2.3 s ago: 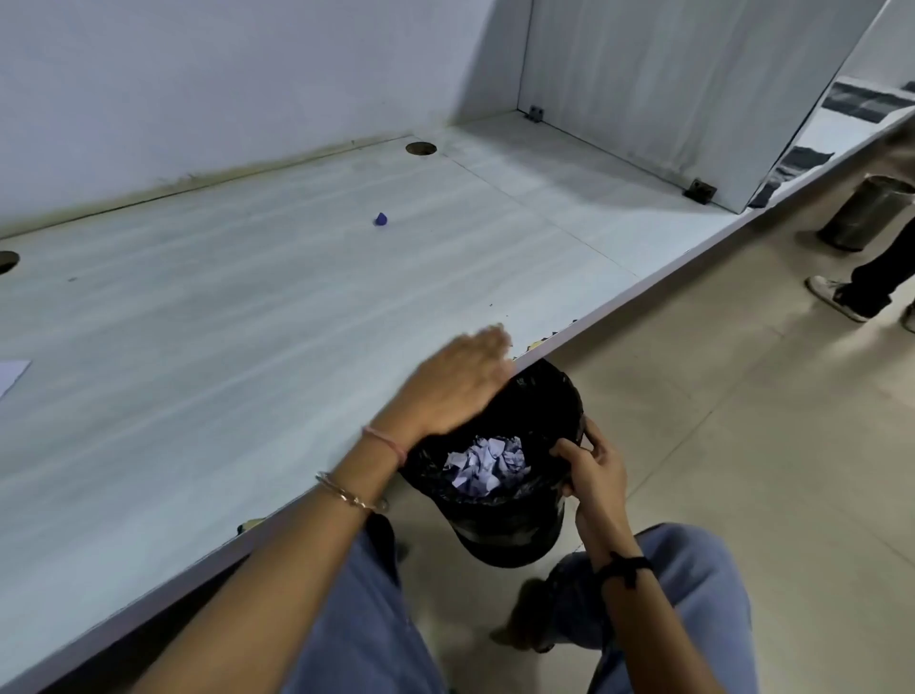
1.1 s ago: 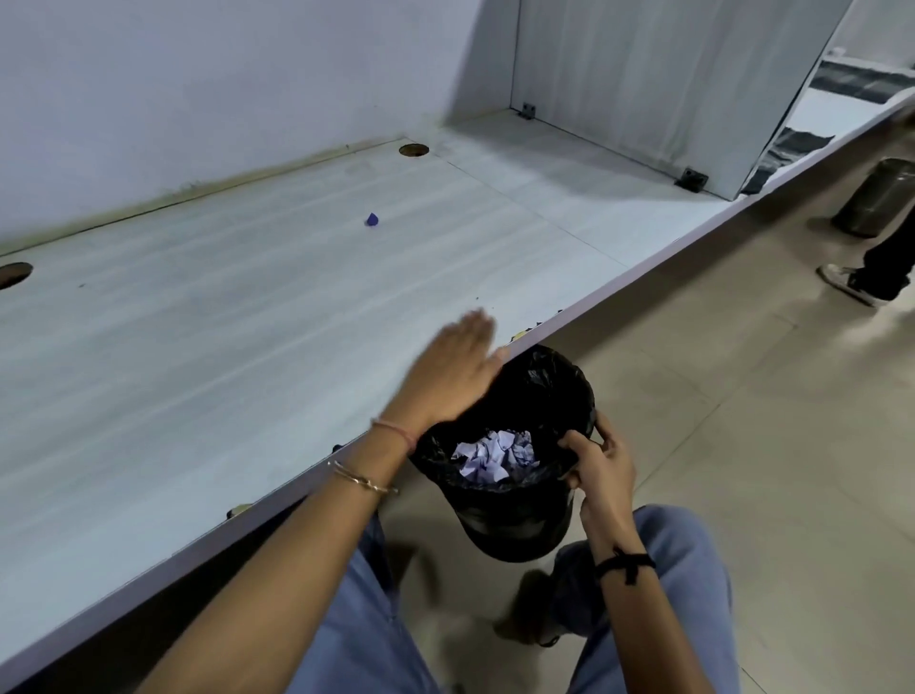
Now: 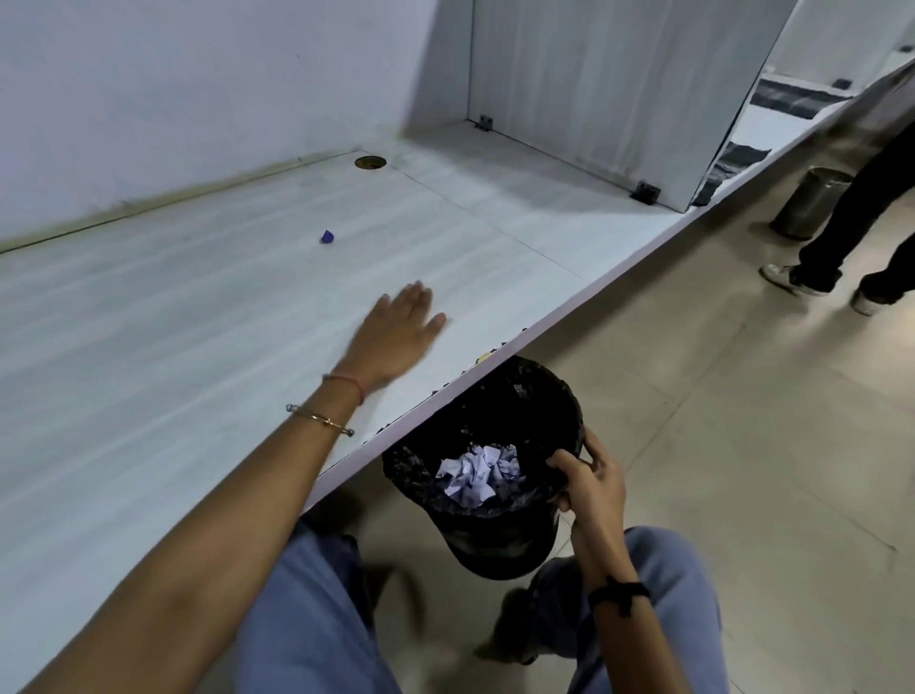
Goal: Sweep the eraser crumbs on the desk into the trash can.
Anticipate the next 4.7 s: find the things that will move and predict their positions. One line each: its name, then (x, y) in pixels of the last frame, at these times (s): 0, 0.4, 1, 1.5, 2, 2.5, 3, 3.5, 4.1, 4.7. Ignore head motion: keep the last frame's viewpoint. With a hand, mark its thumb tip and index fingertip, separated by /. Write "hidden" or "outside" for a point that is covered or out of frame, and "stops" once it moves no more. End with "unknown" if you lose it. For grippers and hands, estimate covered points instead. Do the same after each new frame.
black trash can: (489, 467) (484, 461) (492, 437) (500, 444) (503, 462) (453, 502) (394, 539) (399, 534) (426, 499) (475, 482)
left hand: (437, 318)/(423, 292) (428, 316)/(427, 285) (476, 304)/(473, 285) (498, 328)/(498, 299) (560, 396)/(574, 362) (484, 405)/(474, 358) (202, 435)/(178, 442) (214, 416)/(180, 392) (447, 374)/(435, 326) (519, 393)/(513, 350)
right hand: (555, 460)/(570, 418) (545, 452)/(562, 413) (552, 432)/(561, 391) (563, 439)/(575, 397) (559, 444)/(569, 401) (508, 471)/(524, 429) (452, 499)/(465, 452) (455, 498)/(459, 452) (484, 475)/(495, 428) (523, 451)/(529, 409)

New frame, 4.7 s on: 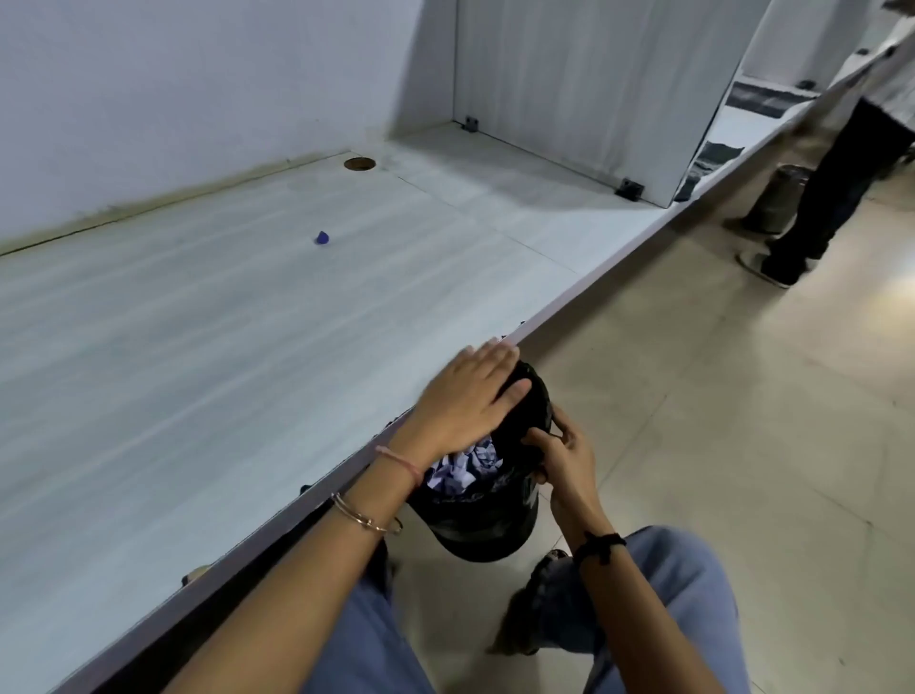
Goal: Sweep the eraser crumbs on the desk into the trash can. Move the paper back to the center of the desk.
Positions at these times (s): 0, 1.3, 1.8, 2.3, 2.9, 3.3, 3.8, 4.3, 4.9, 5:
black trash can: (482, 472) (559, 438) (553, 424) stops
white sheet of paper: outside outside outside outside outside outside outside outside (41, 394) (102, 369)
left hand: (525, 383)/(514, 342) (549, 418)/(556, 419) unknown
right hand: (528, 440)/(532, 400) (588, 470)/(601, 451) unknown

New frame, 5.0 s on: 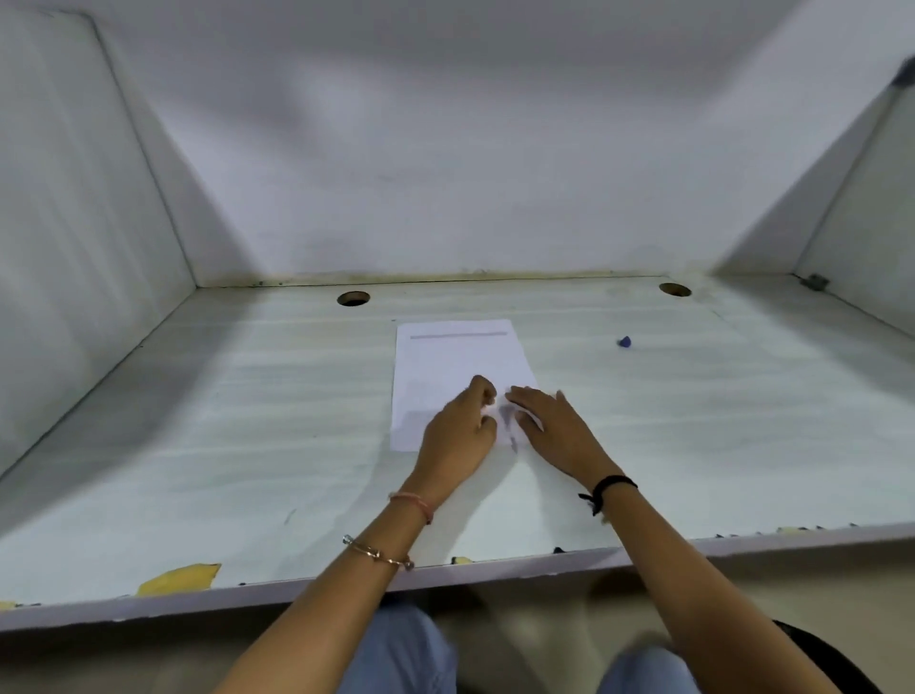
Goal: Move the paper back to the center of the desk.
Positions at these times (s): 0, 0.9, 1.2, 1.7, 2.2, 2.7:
white sheet of paper: (460, 378) (553, 422) stops
small blue eraser: (625, 342) (613, 349) (608, 351) (625, 394) stops
left hand: (484, 413)/(489, 393) (504, 411)/(504, 375) (499, 409)/(501, 376) (496, 409)/(496, 378) stops
right hand: (524, 413)/(509, 392) (617, 348)/(610, 344) (611, 360)/(605, 350) (626, 402)/(621, 389) (608, 402)/(617, 374) (611, 396)/(619, 370)

